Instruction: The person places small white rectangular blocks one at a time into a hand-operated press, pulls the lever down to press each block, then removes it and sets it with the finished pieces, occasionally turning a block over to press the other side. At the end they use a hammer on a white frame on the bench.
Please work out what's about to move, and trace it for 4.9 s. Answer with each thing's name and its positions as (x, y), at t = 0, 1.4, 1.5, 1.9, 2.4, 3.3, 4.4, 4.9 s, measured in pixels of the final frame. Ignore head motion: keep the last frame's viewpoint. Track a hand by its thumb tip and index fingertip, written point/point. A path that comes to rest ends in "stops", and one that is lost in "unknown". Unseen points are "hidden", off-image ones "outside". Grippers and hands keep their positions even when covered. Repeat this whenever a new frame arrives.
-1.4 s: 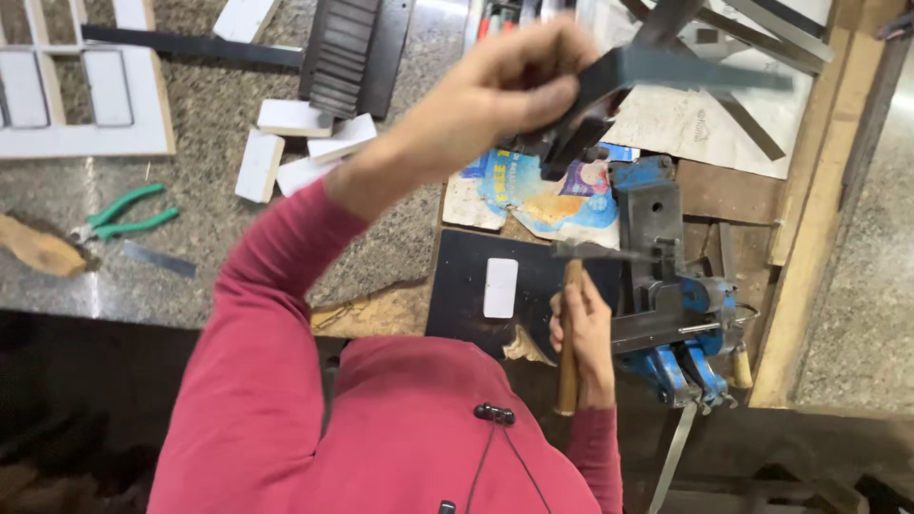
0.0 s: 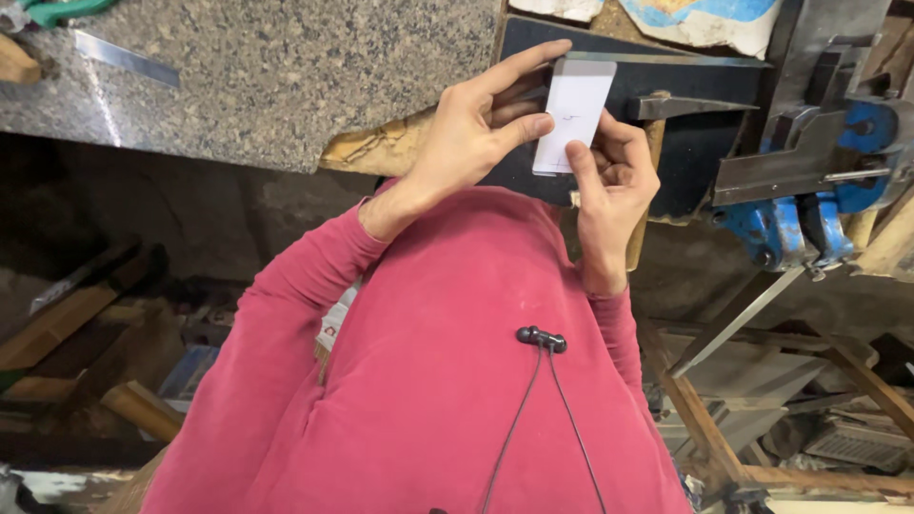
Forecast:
white-faced wooden block: (574, 114) (668, 198) (663, 188) (588, 204) (580, 213) (589, 150) (598, 152) (598, 152)
bent steel strip: (593, 57) (647, 201) (642, 192) (583, 170) (581, 167) (537, 76) hidden hidden
wooden-handled hammer: (653, 143) (653, 143) (653, 143) (653, 143) (653, 143) (653, 143) outside outside
left hand: (546, 125)/(560, 45) (577, 198)/(635, 182) (572, 192)/(623, 182) (556, 207)/(590, 149) (556, 210)/(586, 155) (520, 96)/(523, 85) unknown
right hand: (573, 144)/(594, 117) (639, 204)/(637, 174) (628, 210)/(632, 178) (597, 198)/(597, 190) (583, 227)/(585, 189) (599, 156)/(607, 140) (818, 12)/outside outside

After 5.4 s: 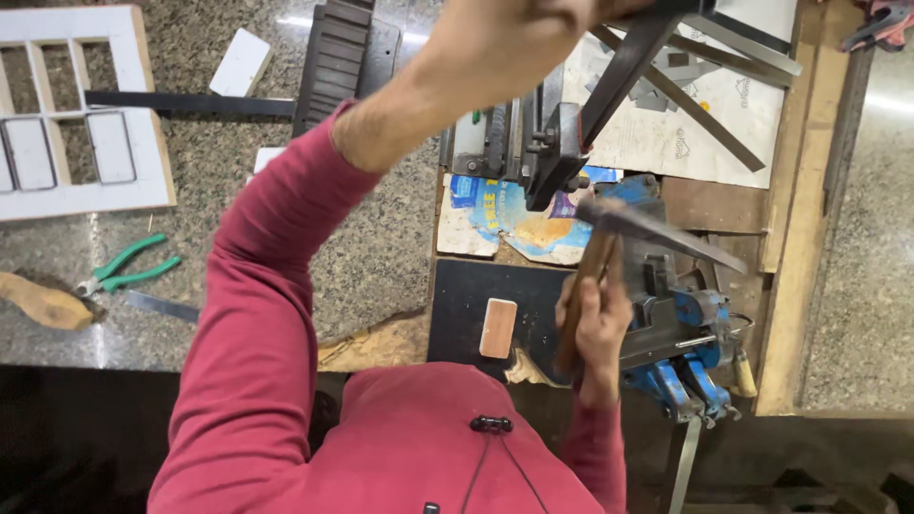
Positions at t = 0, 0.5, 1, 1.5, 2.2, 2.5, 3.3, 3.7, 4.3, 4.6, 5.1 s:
white-faced wooden block: (497, 328) (497, 328) (496, 323) (498, 300) (469, 336) (473, 348) (505, 387) (505, 375) (513, 391) (513, 386) (496, 379)
bent steel strip: (683, 11) (546, 186) (456, 274) (408, 306) (451, 320) (454, 333) (518, 345) (514, 343) (528, 357) (529, 356) (519, 340)
wooden-handled hammer: (600, 254) (547, 327) stops
left hand: (595, 11)/(613, 21) (520, 220)/(534, 176) (444, 287)/(450, 255) (406, 319)/(408, 281) (449, 352)/(448, 306) (450, 363)/(451, 317) (466, 383)/(472, 333) (475, 387)/(479, 334) (486, 400)/(498, 350) (487, 397)/(494, 351) (473, 372)/(480, 344)
right hand: (588, 279)/(617, 242) (556, 332)/(570, 308) (484, 353)/(482, 335) (483, 313)/(518, 298) (473, 349)/(488, 320) (476, 360)/(492, 331) (471, 401)/(523, 396) (515, 404)/(533, 372) (519, 404)/(536, 380) (481, 408)/(533, 380) (485, 402)/(535, 386)

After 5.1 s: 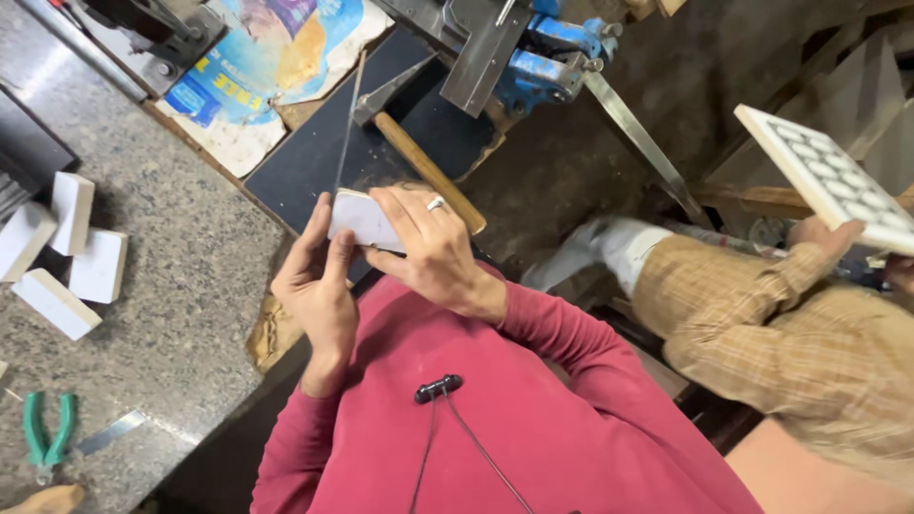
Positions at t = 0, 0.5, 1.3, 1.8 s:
white-faced wooden block: (368, 220) (453, 264) (459, 302) (456, 304)
bent steel strip: (340, 168) (412, 285) (251, 271) (248, 276)
left hand: (345, 234)/(328, 207) (356, 257)/(368, 239) (370, 326)/(365, 320) (371, 327)/(364, 322)
right hand: (368, 246)/(376, 191) (463, 280)/(425, 223) (495, 292)/(420, 263) (487, 294)/(416, 268)

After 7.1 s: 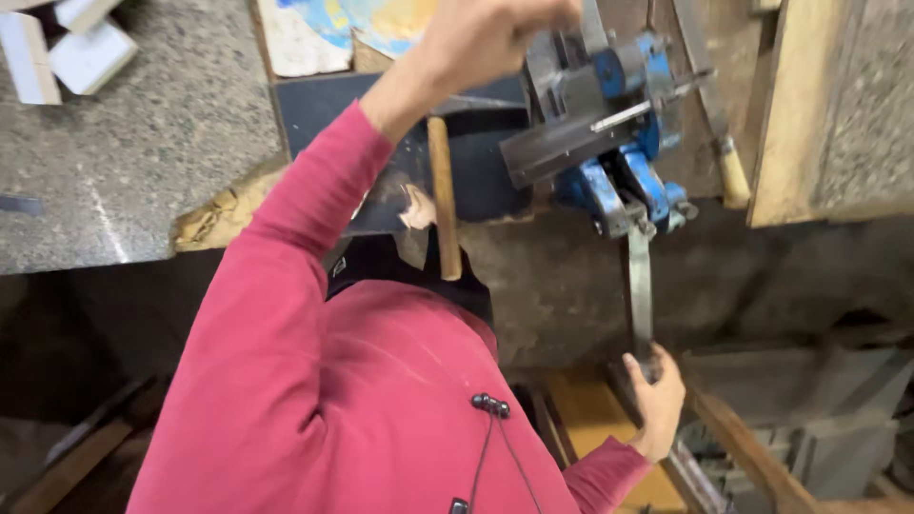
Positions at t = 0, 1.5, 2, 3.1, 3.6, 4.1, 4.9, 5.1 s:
white-faced wooden block: hidden (201, 176) (182, 218) (255, 214) (368, 174) (374, 163) stops
bent steel strip: hidden (228, 144) (219, 161) (277, 163) (239, 136) (260, 132) (629, 286) (620, 279)
wooden-handled hammer: (441, 164) (441, 164) (441, 164) (441, 164) (441, 164) (479, 176) (636, 417) (621, 388)
right hand: (636, 349)/(660, 339) (289, 210)/(265, 151) (277, 235)/(233, 185) (301, 229)/(309, 180) (416, 179)/(424, 163) (466, 241)/(493, 205) (570, 413)/(585, 406) (566, 394)/(585, 390)

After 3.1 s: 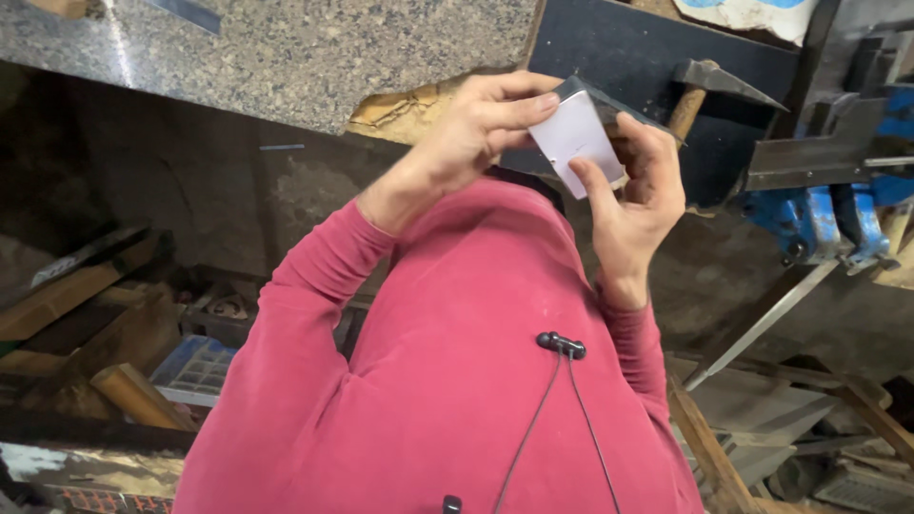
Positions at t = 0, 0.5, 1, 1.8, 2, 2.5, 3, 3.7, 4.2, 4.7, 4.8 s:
white-faced wooden block: (577, 143) (601, 121) (615, 113) stops
bent steel strip: (583, 89) (532, 39) (620, 57) (750, 302) (738, 292) (728, 293) (723, 302) (729, 302) (732, 305) (743, 310) (746, 325)
wooden-handled hammer: (688, 107) (688, 107) (722, 166) (732, 418) (726, 392) (775, 371) (768, 351) (783, 365) (767, 367) (782, 384) (784, 417)
left hand: (541, 105)/(568, 97) (521, 80)/(538, 56) (593, 102)/(615, 89) (726, 306)/(728, 294) (722, 299)/(716, 284) (711, 300)/(708, 291) (710, 310)/(708, 300) (714, 311)/(709, 301) (718, 313)/(714, 301) (723, 318)/(720, 307) (724, 326)/(723, 318)
right hand: (567, 165)/(620, 121) (626, 139)/(643, 126) (647, 218)/(692, 193) (653, 392)/(662, 389) (652, 375)/(664, 375) (682, 360)/(723, 370) (675, 354)/(713, 356) (684, 358)/(722, 364) (674, 359)/(706, 364) (686, 369)/(720, 375) (690, 396)/(725, 406)

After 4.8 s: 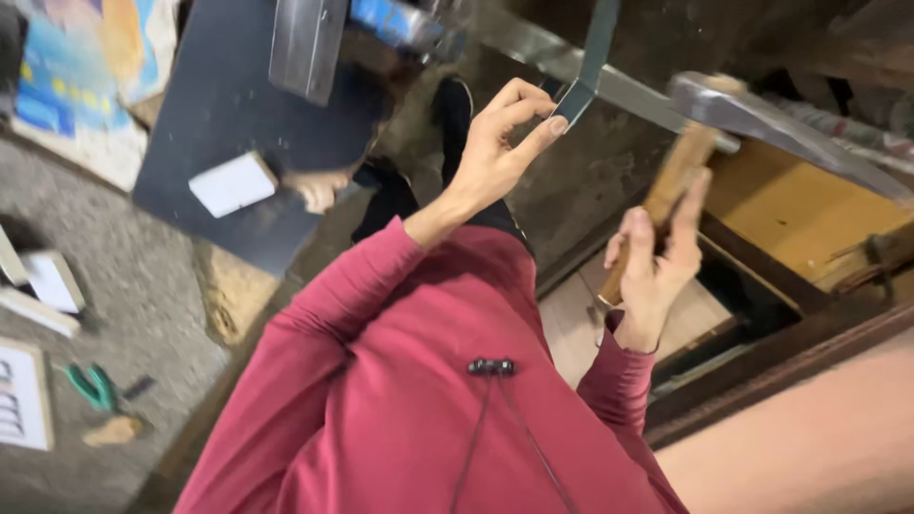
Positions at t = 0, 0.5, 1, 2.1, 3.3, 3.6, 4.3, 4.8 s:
white-faced wooden block: (233, 184) (233, 184) (210, 166) (62, 341) (96, 358) (104, 351) (192, 228) (120, 255)
bent steel strip: (581, 91) (127, 229) (138, 244) (75, 270) (111, 285) (120, 276) (150, 225) (168, 178)
wooden-handled hammer: (685, 157) (325, 151) (245, 112) stops
left hand: (559, 127)/(557, 115) (143, 255)/(147, 222) (147, 276)/(146, 239) (97, 312)/(101, 269) (135, 325)/(85, 293) (141, 317)/(98, 281) (180, 243)/(168, 232) (167, 269)/(126, 262)
right hand: (635, 210)/(699, 167) (374, 199)/(343, 132) (258, 163)/(205, 131) (178, 299)/(77, 305) (218, 307)/(130, 314) (222, 294)/(141, 307) (255, 210)/(194, 178) (241, 222)/(216, 213)

